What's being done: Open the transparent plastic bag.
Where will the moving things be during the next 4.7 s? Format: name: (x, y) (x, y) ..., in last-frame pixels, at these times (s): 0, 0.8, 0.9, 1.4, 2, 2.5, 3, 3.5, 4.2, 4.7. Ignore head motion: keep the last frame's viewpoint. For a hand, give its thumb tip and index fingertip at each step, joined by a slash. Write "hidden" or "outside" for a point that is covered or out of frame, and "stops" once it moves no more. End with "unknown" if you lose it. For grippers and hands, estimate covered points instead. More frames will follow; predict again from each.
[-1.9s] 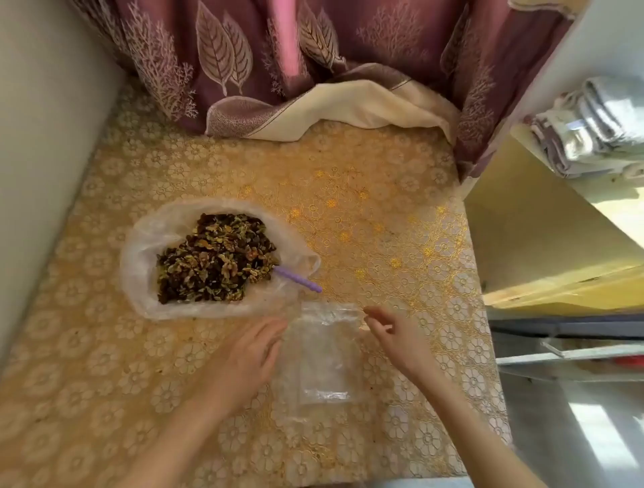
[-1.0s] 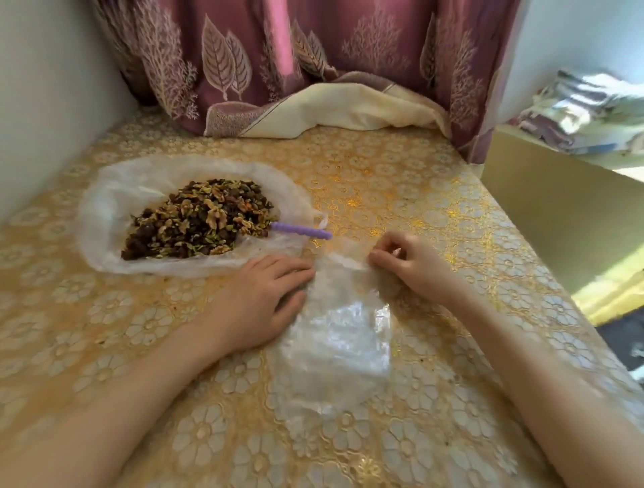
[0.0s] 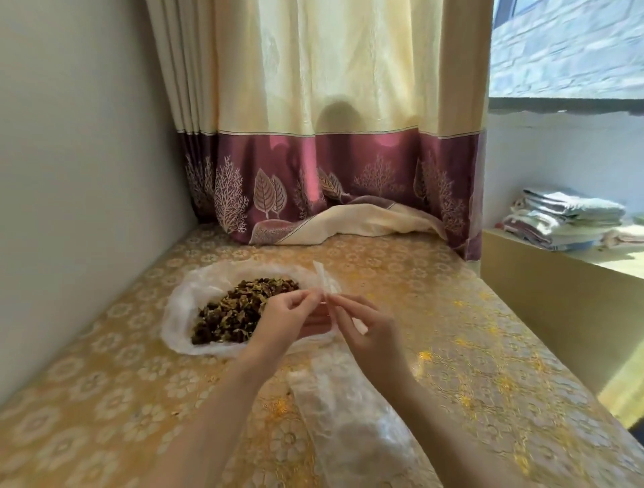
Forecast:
small transparent zip bag: (328, 297) (340, 305) (337, 311) (329, 314) (365, 300) (328, 314) (325, 322) (319, 325) (279, 324) (266, 323)
left hand: (322, 289)/(334, 300) (334, 324)/(336, 327) (333, 323)/(337, 329) (335, 324)/(338, 340) (339, 320)/(333, 321) (290, 317)/(291, 306) (284, 308)/(286, 321) (278, 300)/(276, 324) (299, 369)/(296, 281) (287, 347)/(283, 300)
right hand: (335, 309)/(325, 292) (333, 336)/(326, 325) (334, 336)/(328, 325) (336, 330)/(328, 327) (380, 304)/(375, 304) (370, 310)/(363, 314) (369, 316)/(370, 307) (344, 335)/(343, 314) (287, 344)/(280, 326) (282, 336)/(272, 318)

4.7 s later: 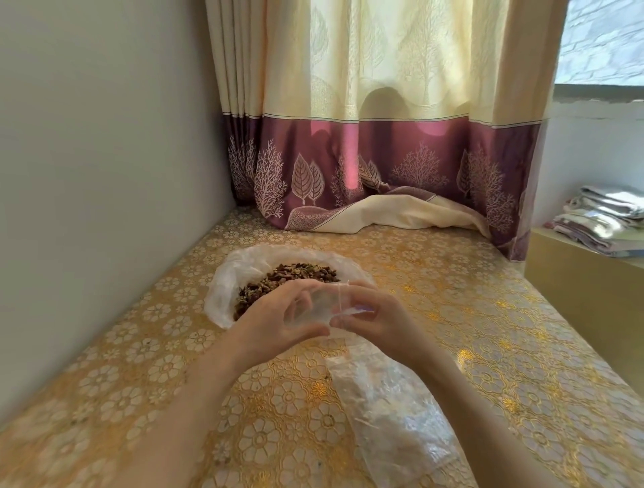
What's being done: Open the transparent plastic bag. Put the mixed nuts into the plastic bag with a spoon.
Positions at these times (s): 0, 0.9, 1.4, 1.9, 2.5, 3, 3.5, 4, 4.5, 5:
small transparent zip bag: (317, 305) (259, 294) (262, 293) (267, 294) (265, 292) (259, 297) (250, 298) stops
metal spoon with purple handle: hidden (356, 284) (360, 272) (366, 282) (363, 279) (326, 261) (303, 256) (375, 273) (375, 288) (363, 293)
left hand: (333, 331)/(329, 284) (279, 302)/(254, 272) (284, 305)/(260, 275) (288, 308)/(263, 277) (286, 305)/(262, 275) (279, 299)/(253, 272) stops
right hand: (328, 320)/(319, 301) (373, 273)/(368, 280) (376, 250)/(368, 269) (393, 264)/(379, 280) (393, 267)/(378, 280) (362, 238)/(346, 256) (336, 240)/(322, 245) (402, 248)/(389, 269) (401, 260)/(392, 283) (391, 274)/(376, 291)

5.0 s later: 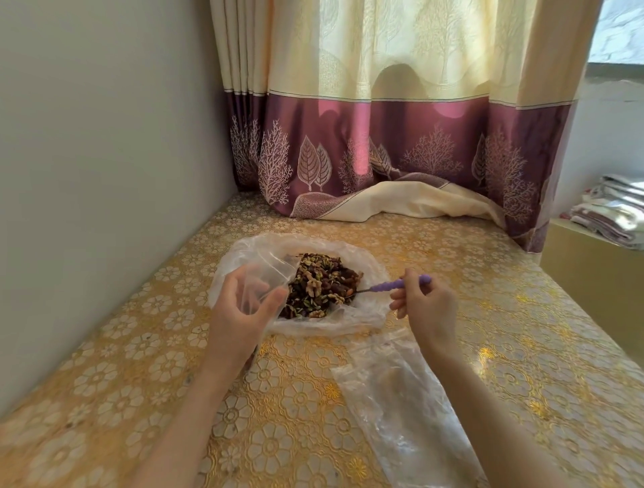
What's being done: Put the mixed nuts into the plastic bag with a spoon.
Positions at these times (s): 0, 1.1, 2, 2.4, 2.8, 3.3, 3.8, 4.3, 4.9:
small transparent zip bag: (260, 290) (262, 296) (254, 293) (254, 295) (257, 296) (262, 297) (260, 299) (239, 290) (255, 316)
metal spoon with purple handle: (380, 288) (336, 255) (394, 278) (382, 283) (384, 289) (385, 259) (321, 253) (355, 239) (338, 328)
left hand: (286, 290)/(258, 264) (289, 293)/(256, 263) (282, 287)/(253, 264) (282, 288)/(254, 267) (284, 291)/(252, 263) (288, 293)/(252, 266) (287, 290)/(256, 265) (260, 272)/(241, 260) (273, 291)/(267, 288)
right hand: (410, 267)/(394, 285) (374, 229)/(358, 251) (417, 246)/(411, 274) (406, 256)/(397, 280) (415, 277)/(402, 287) (423, 245)/(407, 257) (355, 227)/(341, 246) (402, 222)/(381, 235) (369, 289)/(360, 314)

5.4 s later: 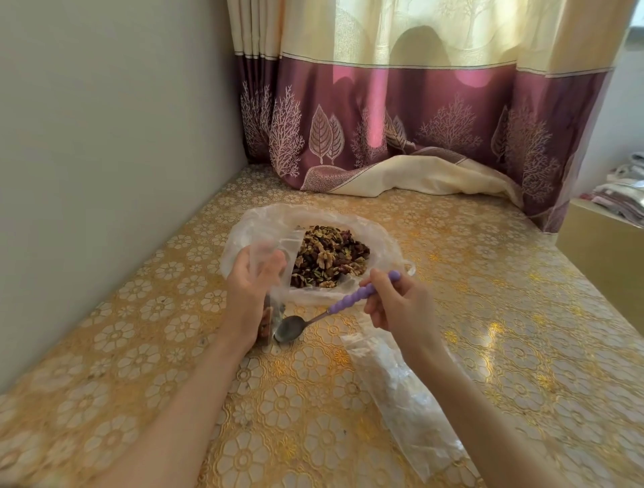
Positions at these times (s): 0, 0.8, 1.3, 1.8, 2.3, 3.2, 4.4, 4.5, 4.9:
small transparent zip bag: (269, 282) (235, 268) (256, 278) (260, 275) (256, 269) (260, 272) (257, 269) (257, 268) (262, 271)
metal spoon with purple handle: (340, 306) (326, 310) (381, 221) (349, 201) (375, 258) (370, 250) (377, 215) (381, 239) (372, 249)
single dark raisin: (277, 327) (261, 330) (306, 223) hidden hidden hidden hidden hidden hidden
left hand: (279, 250)/(279, 258) (230, 235)/(241, 231) (275, 248)/(275, 250) (274, 244)/(269, 243) (268, 240)/(264, 236) (286, 242)/(271, 234) (286, 235)/(264, 227) (283, 235)/(264, 228) (284, 240)/(268, 230)
right hand: (373, 269)/(361, 293) (362, 277)/(350, 297) (429, 197)/(409, 213) (395, 183)/(377, 192) (411, 231)/(395, 253) (404, 240)/(390, 249) (424, 195)/(402, 214) (423, 207)/(404, 232) (402, 219)/(387, 245)

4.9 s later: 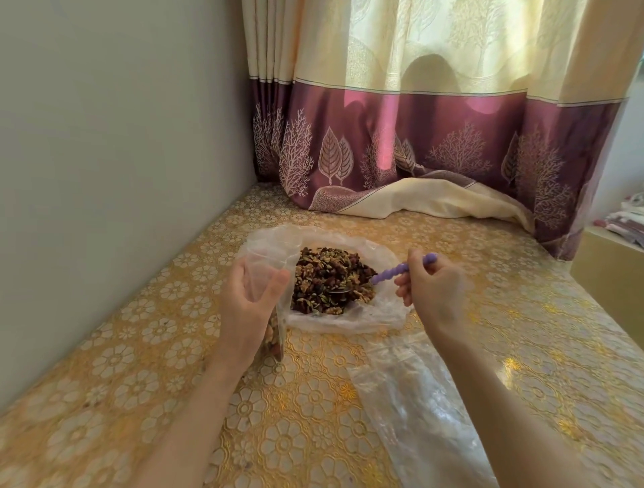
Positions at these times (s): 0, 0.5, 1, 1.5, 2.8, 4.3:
small transparent zip bag: (269, 299) (274, 302) (276, 303) (282, 307) (271, 297) (281, 293)
metal spoon with purple handle: (382, 277) (377, 281) (386, 270) (379, 236) (398, 267) (373, 227)
left hand: (292, 268)/(277, 255) (298, 273)/(283, 265) (299, 275)/(284, 271) (310, 281)/(286, 271) (290, 271)/(276, 254) (305, 281)/(281, 262)
right hand: (414, 247)/(397, 273) (405, 269)/(387, 283) (423, 260)/(407, 269) (426, 217)/(403, 238) (423, 237)/(413, 264) (426, 198)/(397, 221)

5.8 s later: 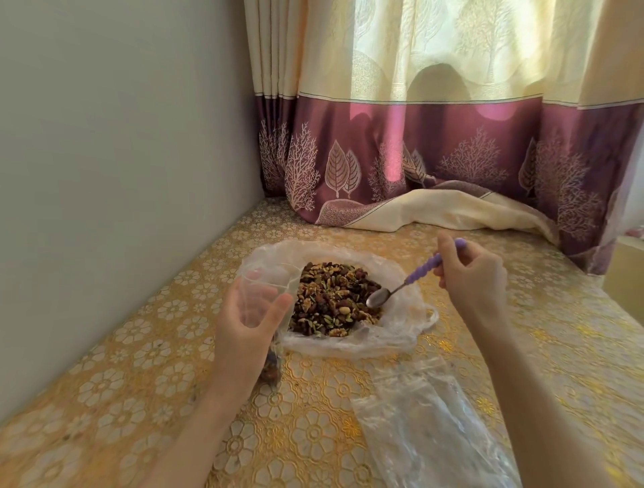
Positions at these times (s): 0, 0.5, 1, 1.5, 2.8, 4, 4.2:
metal spoon with purple handle: (416, 275) (404, 283) (405, 287) (398, 251) (417, 270) (405, 290) (407, 280)
left hand: (292, 295)/(282, 282) (292, 297)/(277, 278) (292, 295)/(278, 278) (296, 289)/(284, 282) (290, 296)/(269, 270) (294, 295)/(279, 280) (292, 295)/(274, 272)
right hand: (445, 230)/(432, 259) (435, 252)/(416, 277) (448, 276)/(429, 283) (451, 227)/(423, 249) (440, 233)/(429, 257) (447, 267)/(429, 281) (456, 255)/(436, 272)

